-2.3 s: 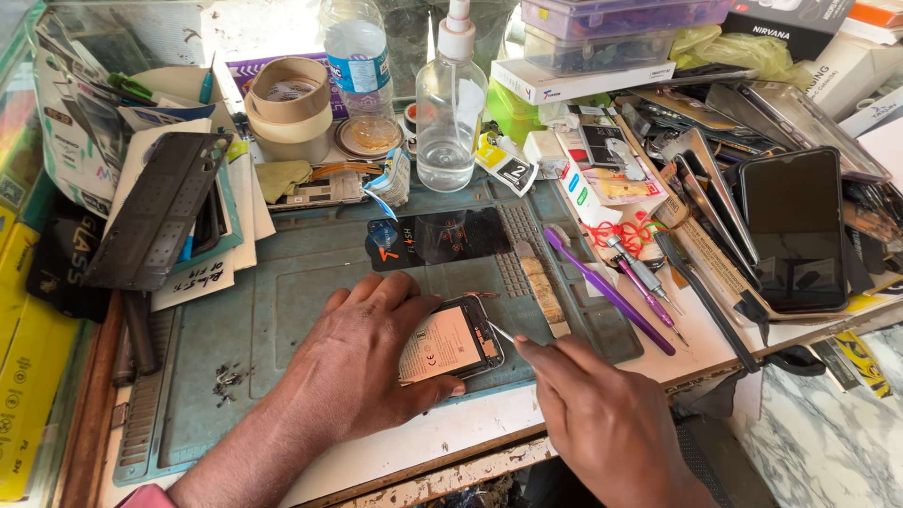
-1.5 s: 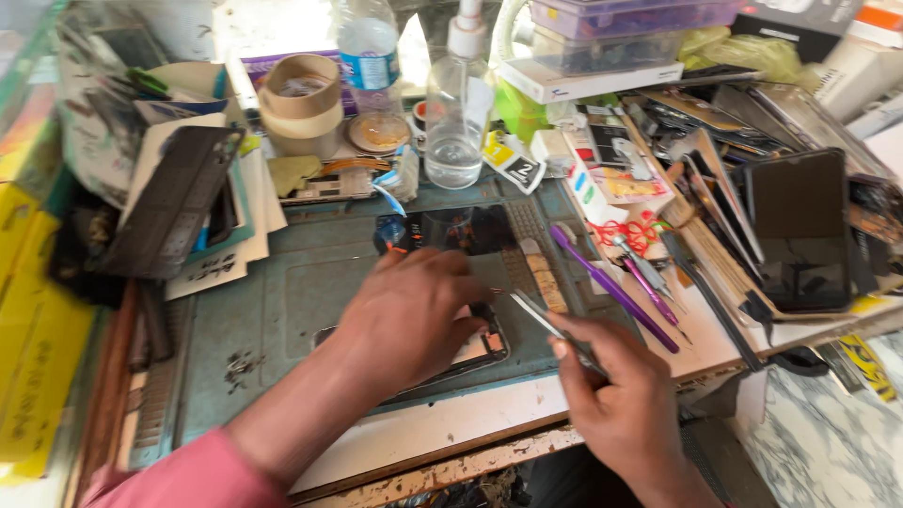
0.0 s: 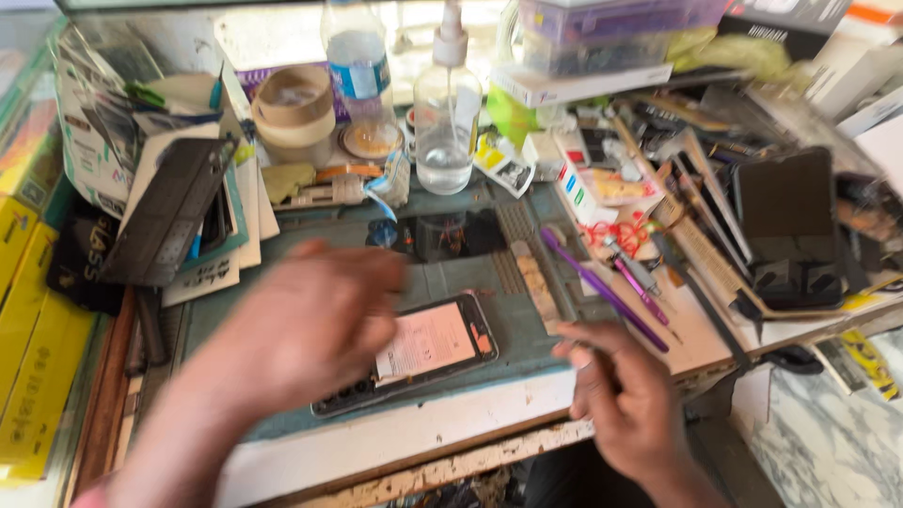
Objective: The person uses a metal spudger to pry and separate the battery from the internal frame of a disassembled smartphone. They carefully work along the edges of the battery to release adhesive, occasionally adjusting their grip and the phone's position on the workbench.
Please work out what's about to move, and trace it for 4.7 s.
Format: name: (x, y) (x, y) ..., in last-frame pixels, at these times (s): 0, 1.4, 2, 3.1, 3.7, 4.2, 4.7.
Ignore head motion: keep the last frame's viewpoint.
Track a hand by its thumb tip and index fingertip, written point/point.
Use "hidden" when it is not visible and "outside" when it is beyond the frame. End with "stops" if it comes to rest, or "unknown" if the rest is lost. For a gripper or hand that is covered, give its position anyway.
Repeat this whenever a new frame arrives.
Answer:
metal tweezer-like prying tool: (593, 353) (506, 258) (491, 268) (491, 267) (506, 263) (504, 264) (492, 267)
left hand: (380, 314)/(373, 301) (448, 379)/(404, 295) stops
right hand: (577, 360)/(564, 329) (492, 280)/(496, 269) (483, 297)/(483, 295) (480, 291)/(472, 279) (494, 281)/(493, 280) (489, 289)/(494, 288) (479, 297)/(478, 291)

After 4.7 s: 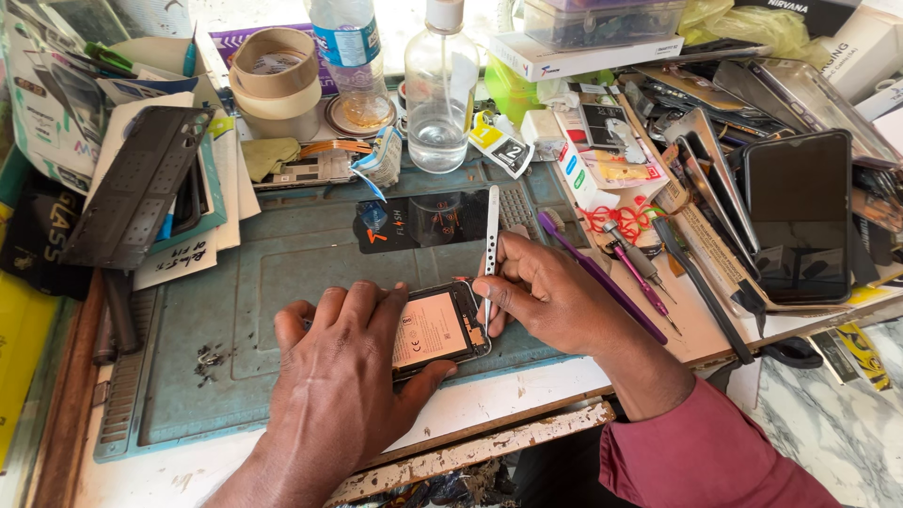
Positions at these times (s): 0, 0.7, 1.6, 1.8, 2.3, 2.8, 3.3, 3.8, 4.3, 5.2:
metal tweezer-like prying tool: (491, 254) (503, 254) (566, 244) (568, 241) (570, 238) (582, 233) (608, 308) (583, 340) (512, 352) (493, 354)
left hand: (442, 374)/(396, 287) (441, 373)/(402, 283) (477, 337)/(479, 337) (480, 336)/(490, 326) (474, 341)/(482, 338) (469, 318)/(465, 325) (245, 347)/(235, 339) (362, 383)/(327, 288) (405, 388)/(373, 298) (405, 390)/(373, 298)
right hand: (477, 285)/(475, 279) (492, 274)/(490, 274) (531, 263)/(533, 257) (535, 262)/(535, 252) (540, 259)/(538, 245) (551, 255)/(552, 239) (576, 326)/(564, 309) (568, 352)/(550, 318) (538, 364)/(515, 344) (533, 356)/(503, 347)

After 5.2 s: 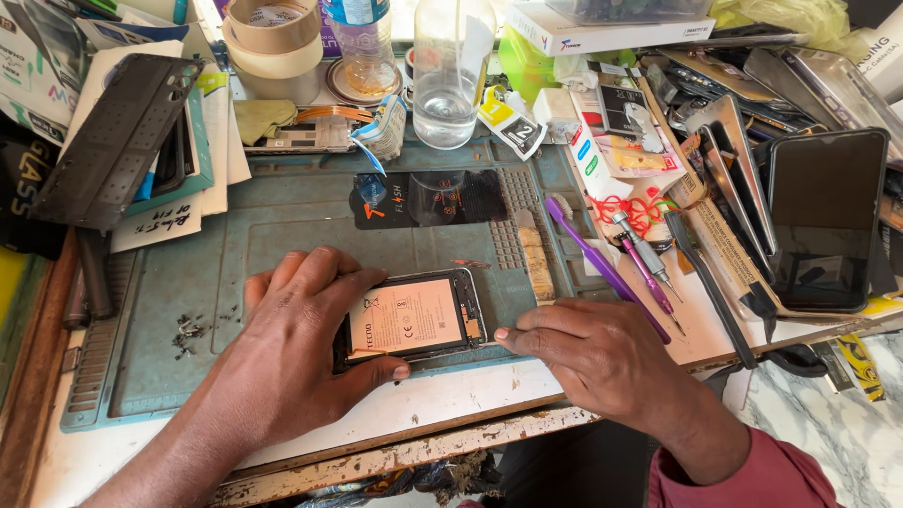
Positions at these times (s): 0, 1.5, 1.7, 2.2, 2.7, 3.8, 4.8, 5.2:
metal tweezer-like prying tool: (495, 343) (503, 355) (496, 347) (532, 308) (516, 296) (512, 299) (499, 281) (498, 291)
left hand: (402, 375)/(374, 278) (480, 369)/(469, 357) (440, 373)/(423, 376) (243, 316)/(255, 290) (253, 318)/(257, 289) (258, 324)/(247, 275) (325, 377)/(286, 279) (322, 372)/(286, 285)
right hand: (537, 347)/(506, 336) (515, 357)/(507, 339) (518, 355)/(504, 338) (522, 314)/(514, 290) (525, 307)/(517, 287) (515, 310)/(509, 283) (515, 299)/(511, 279) (510, 304)/(504, 283)

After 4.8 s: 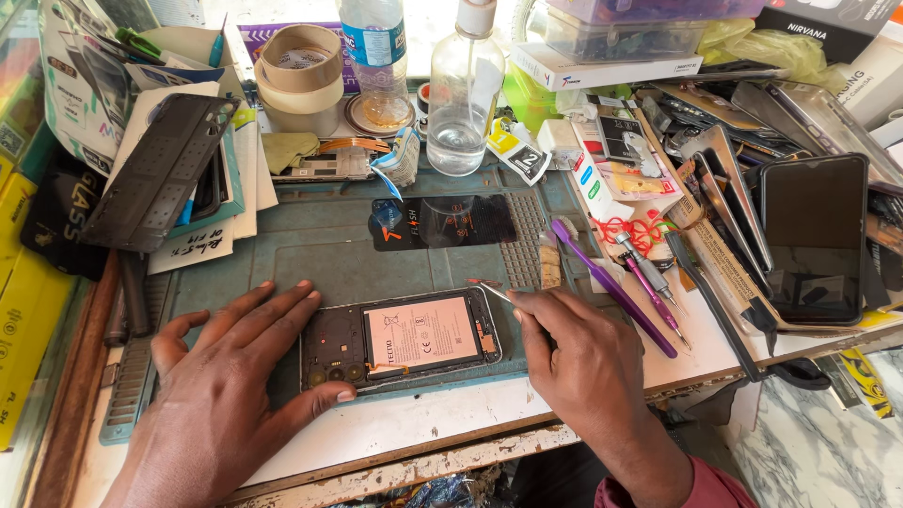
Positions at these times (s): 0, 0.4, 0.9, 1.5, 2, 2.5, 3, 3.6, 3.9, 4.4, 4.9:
metal tweezer-like prying tool: (508, 299) (507, 309) (497, 300) (509, 301) (492, 291) (485, 296) (496, 289) (495, 296) (487, 290) (487, 288) (535, 298)
right hand: (524, 316)/(519, 298) (519, 321)/(512, 301) (516, 312)/(514, 303) (523, 312)/(517, 298) (529, 299)/(516, 291) (517, 328)/(507, 303) (521, 310)/(515, 289) (516, 310)/(508, 292) (520, 307)/(506, 288) (512, 310)/(504, 289) (533, 305)/(532, 280)

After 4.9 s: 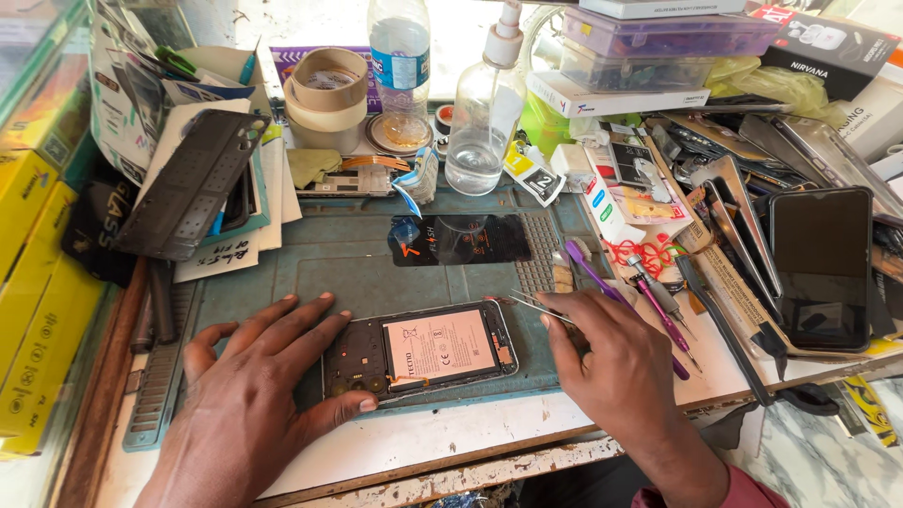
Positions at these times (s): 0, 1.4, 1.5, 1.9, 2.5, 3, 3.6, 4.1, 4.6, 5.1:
metal tweezer-like prying tool: (550, 313) (530, 376) (535, 375) (538, 377) (524, 382) (516, 380) (514, 381) (527, 377) (490, 412) (541, 373)
left hand: (364, 407)/(330, 317) (277, 372)/(261, 309) (323, 396)/(302, 308) (381, 413)/(356, 312) (381, 411)/(355, 318) (382, 407)/(358, 314) (380, 407)/(357, 318) (392, 415)/(370, 320) (461, 421)/(442, 424) (255, 364)/(220, 383)
right hand: (548, 320)/(548, 296) (557, 393)/(538, 364) (562, 389)/(545, 363) (564, 389)/(549, 367) (556, 393)/(537, 373) (557, 397)/(530, 376) (547, 391)/(528, 379) (544, 387)/(538, 371) (504, 419)/(500, 396) (544, 388)/(543, 363)

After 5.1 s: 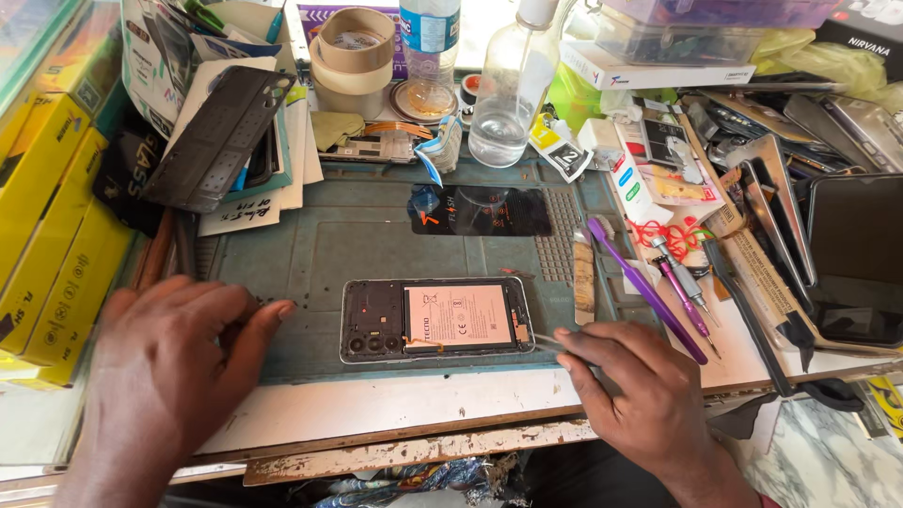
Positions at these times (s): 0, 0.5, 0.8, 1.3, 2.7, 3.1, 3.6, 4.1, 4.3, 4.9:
metal tweezer-like prying tool: (562, 346) (536, 351) (527, 346) (522, 350) (518, 352) (531, 346) (534, 345) (527, 347) (520, 349) (531, 349)
left hand: (279, 315)/(245, 331) (359, 357)/(333, 260) (365, 371)/(340, 278) (371, 377)/(344, 282) (365, 383)/(343, 281) (367, 381)/(339, 287) (370, 377)/(339, 287) (362, 385)/(343, 288) (358, 392)/(341, 289) (375, 390)/(355, 277)
right hand: (564, 360)/(565, 335) (556, 365)/(547, 343) (559, 371)/(543, 342) (557, 366)/(538, 345) (563, 372)/(538, 350) (566, 361)/(548, 337) (569, 361)/(548, 336) (567, 366)/(542, 343) (555, 363)/(536, 344) (549, 356)/(543, 339)

